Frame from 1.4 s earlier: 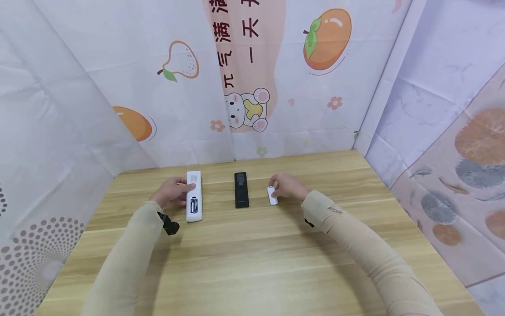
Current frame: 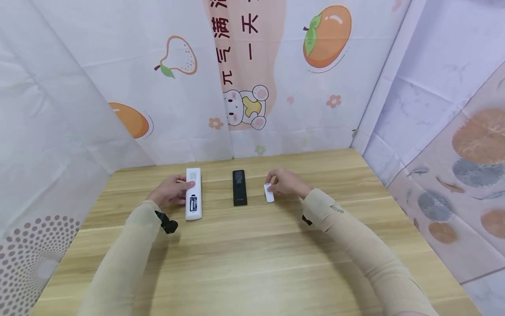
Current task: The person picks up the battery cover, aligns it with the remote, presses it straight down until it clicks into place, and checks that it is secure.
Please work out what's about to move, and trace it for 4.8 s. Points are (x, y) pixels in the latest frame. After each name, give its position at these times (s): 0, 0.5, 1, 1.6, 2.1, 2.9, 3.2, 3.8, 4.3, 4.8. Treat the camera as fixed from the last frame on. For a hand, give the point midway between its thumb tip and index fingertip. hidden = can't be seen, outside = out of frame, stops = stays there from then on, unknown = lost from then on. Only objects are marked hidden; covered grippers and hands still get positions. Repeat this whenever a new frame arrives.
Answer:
white battery cover: (269, 193) (265, 192) (261, 191) (252, 192) (244, 193) (236, 194) (237, 193) (230, 192) (218, 194) (205, 196)
right hand: (266, 189) (261, 188) (258, 186) (248, 188) (241, 188) (233, 190) (235, 189) (227, 188) (215, 190) (203, 192)

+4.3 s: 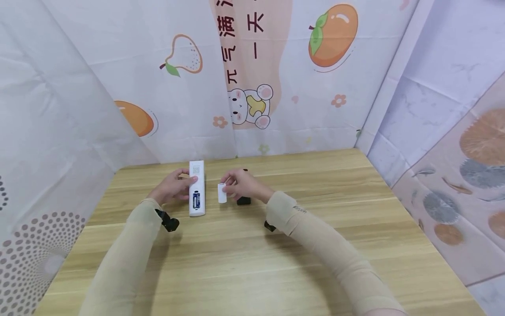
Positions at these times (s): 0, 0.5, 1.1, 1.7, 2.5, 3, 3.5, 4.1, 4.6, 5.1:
white battery cover: (222, 193) (209, 195) (198, 196) (197, 199) stops
right hand: (219, 189) (206, 191) (195, 193) (193, 196) (192, 197) (192, 196) (193, 196) stops

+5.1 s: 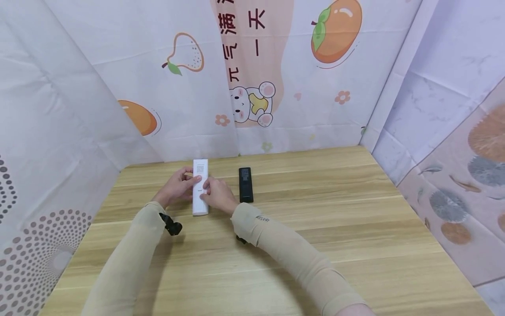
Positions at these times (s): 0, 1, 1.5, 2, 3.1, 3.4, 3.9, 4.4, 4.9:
right hand: (199, 193) (200, 191) (200, 192) (199, 195) (198, 197) (198, 196) (197, 202) stops

